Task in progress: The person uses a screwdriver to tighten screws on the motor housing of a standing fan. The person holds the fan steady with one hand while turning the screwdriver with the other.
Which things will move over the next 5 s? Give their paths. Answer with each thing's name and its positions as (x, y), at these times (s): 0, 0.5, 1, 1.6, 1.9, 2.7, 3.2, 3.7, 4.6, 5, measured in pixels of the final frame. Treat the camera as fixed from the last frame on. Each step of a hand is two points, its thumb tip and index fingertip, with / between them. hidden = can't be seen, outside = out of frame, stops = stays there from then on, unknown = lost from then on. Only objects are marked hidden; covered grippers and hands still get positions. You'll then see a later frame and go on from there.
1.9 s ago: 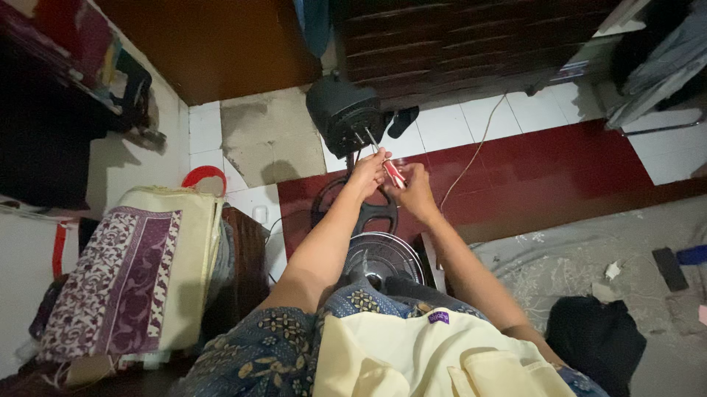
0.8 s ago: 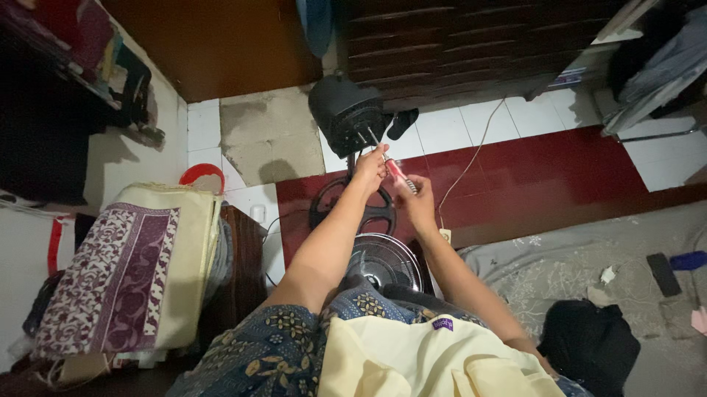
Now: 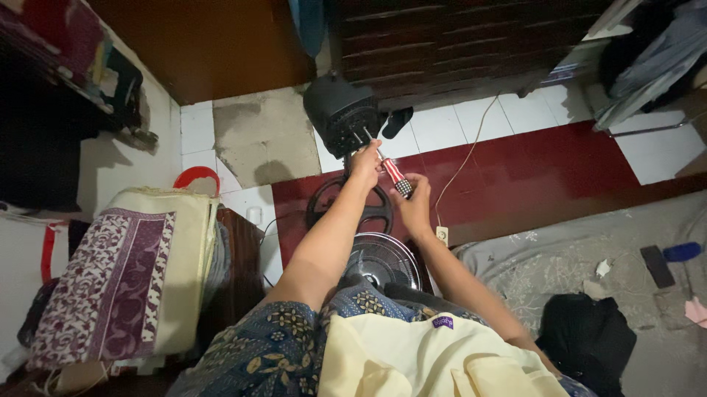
left hand: (374, 140)/(382, 143) (354, 134)/(363, 138) (351, 136)/(361, 142) stops
right hand: (392, 182)/(409, 172) (405, 178)/(408, 178) (402, 175)/(392, 182) (406, 170)/(391, 187) (398, 175)/(394, 183) (390, 175)/(385, 184) (388, 179)/(384, 190) stops

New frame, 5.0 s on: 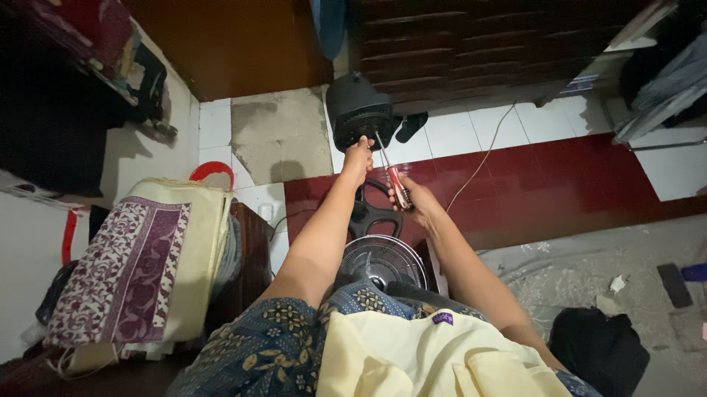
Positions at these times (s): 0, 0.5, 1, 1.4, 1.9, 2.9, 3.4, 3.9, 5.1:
screwdriver with red and white striped handle: (391, 170) (390, 171) (392, 169) (393, 166) (392, 165) (386, 166) (398, 168) (413, 160) (394, 164)
left hand: (365, 136)/(374, 143) (364, 137)/(374, 145) (363, 137)/(373, 144) (363, 135)/(373, 142) (361, 134)/(370, 140) (358, 135)/(368, 142) (370, 135)/(380, 143) (382, 131)/(386, 142) (372, 132)/(370, 140)
right hand: (402, 175)/(391, 185) (399, 174)/(388, 184) (400, 172)/(391, 183) (399, 170)/(393, 175) (395, 171)/(391, 178) (388, 169)/(386, 179) (405, 168)/(397, 174) (421, 172)/(423, 165) (404, 157)/(391, 169)

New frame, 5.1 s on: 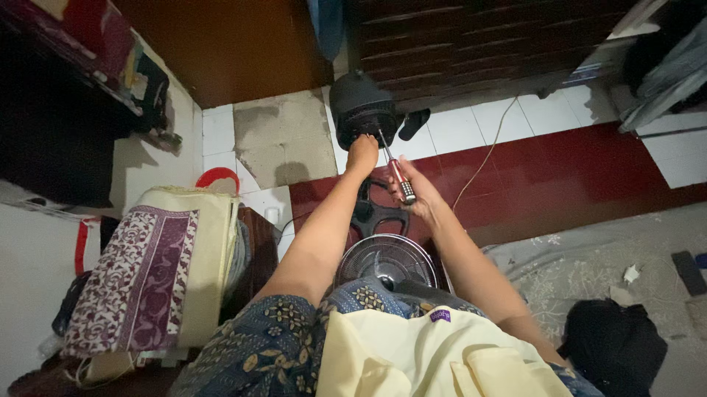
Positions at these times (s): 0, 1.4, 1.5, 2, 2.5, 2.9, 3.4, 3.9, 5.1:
screwdriver with red and white striped handle: (393, 164) (396, 165) (394, 163) (410, 157) (397, 162) (392, 167) (393, 167) (397, 165) (409, 176)
left hand: (371, 133)/(369, 141) (375, 134)/(372, 141) (374, 135)/(372, 141) (374, 134)/(371, 140) (374, 135)/(371, 142) (375, 134)/(371, 142) (372, 134)/(371, 145) (360, 134)/(360, 147) (381, 134)/(390, 138)
right hand: (403, 157)/(391, 170) (402, 162)/(392, 169) (399, 160)/(387, 167) (405, 162)/(413, 166) (391, 169)/(393, 177) (394, 162)/(383, 175) (396, 158)/(385, 175) (401, 159)/(391, 176) (410, 177)/(411, 192)

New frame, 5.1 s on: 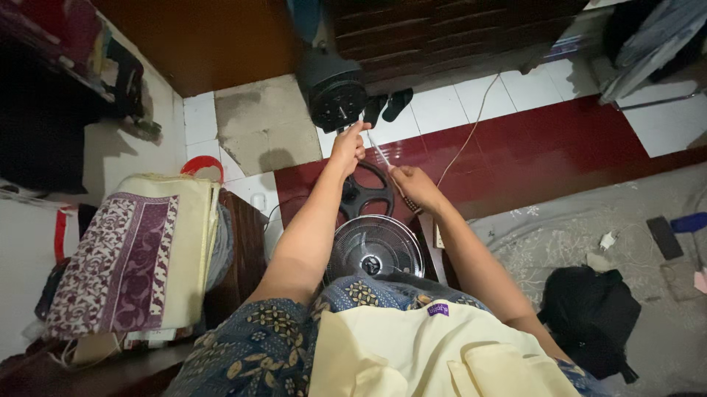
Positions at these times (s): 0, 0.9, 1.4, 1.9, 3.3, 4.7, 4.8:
screwdriver with red and white striped handle: (389, 165) (380, 173) (366, 177) (365, 173) (361, 164) (357, 160) (354, 161)
left hand: (359, 122)/(370, 127) (347, 148)/(358, 147) (340, 139)/(352, 137) (345, 138)/(357, 139) (345, 130)/(354, 128) (341, 130)/(343, 135) (340, 129)/(344, 136)
right hand: (390, 167)/(391, 183) (374, 182)/(374, 181) (364, 190)/(370, 183) (363, 183)/(375, 177) (358, 172)/(367, 168) (354, 157)/(350, 166) (357, 154)/(347, 164)

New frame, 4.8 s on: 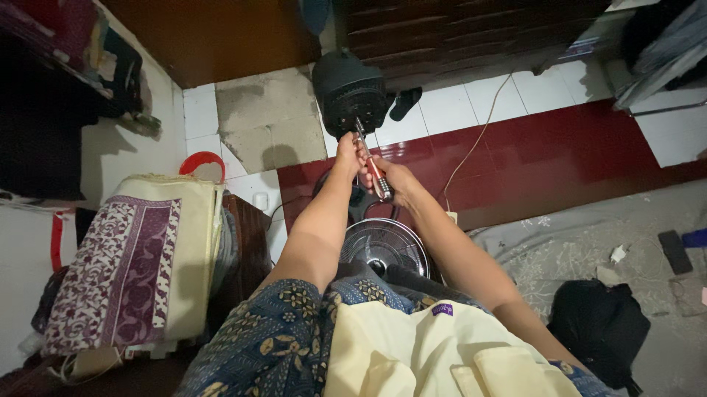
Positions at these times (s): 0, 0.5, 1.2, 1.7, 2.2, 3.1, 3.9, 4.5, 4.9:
left hand: (354, 130)/(358, 137) (353, 129)/(359, 136) (359, 127)/(365, 135) (363, 129)/(364, 136) (359, 131)/(358, 140) (355, 130)/(361, 137) (358, 129)/(360, 140) (366, 128)/(374, 133) (366, 126)/(373, 128)
right hand: (375, 156)/(365, 166) (371, 160)/(361, 172) (377, 155)/(371, 169) (377, 157)/(371, 165) (374, 160)/(372, 170) (378, 152)/(370, 168) (375, 158)/(375, 173) (384, 148)/(371, 162) (387, 178)/(396, 157)

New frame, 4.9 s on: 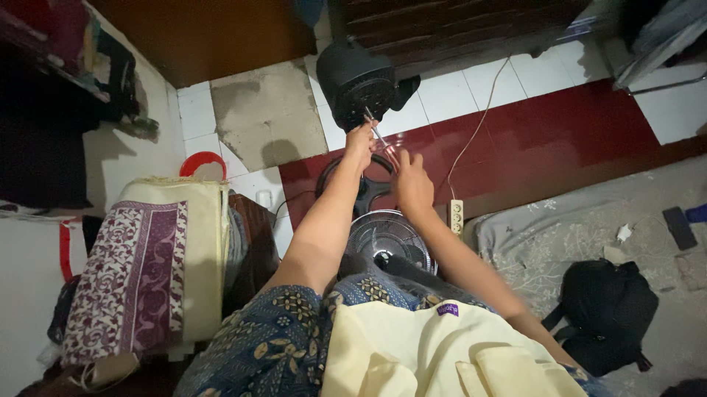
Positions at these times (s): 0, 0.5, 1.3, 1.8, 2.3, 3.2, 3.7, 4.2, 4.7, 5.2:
left hand: (369, 121)/(377, 123) (363, 128)/(363, 133) (375, 124)/(384, 135) (370, 127)/(379, 132) (373, 126)/(380, 132) (373, 122)/(380, 128) (372, 120)/(379, 126) stops
right hand: (395, 175)/(403, 153) (398, 154)/(391, 158) (399, 148)/(387, 157) (396, 150)/(390, 167) (389, 156)/(404, 148) (383, 160)/(401, 148) (385, 167)/(399, 157) (457, 110)/(498, 79) (386, 152)/(400, 131) (382, 155)/(394, 150)

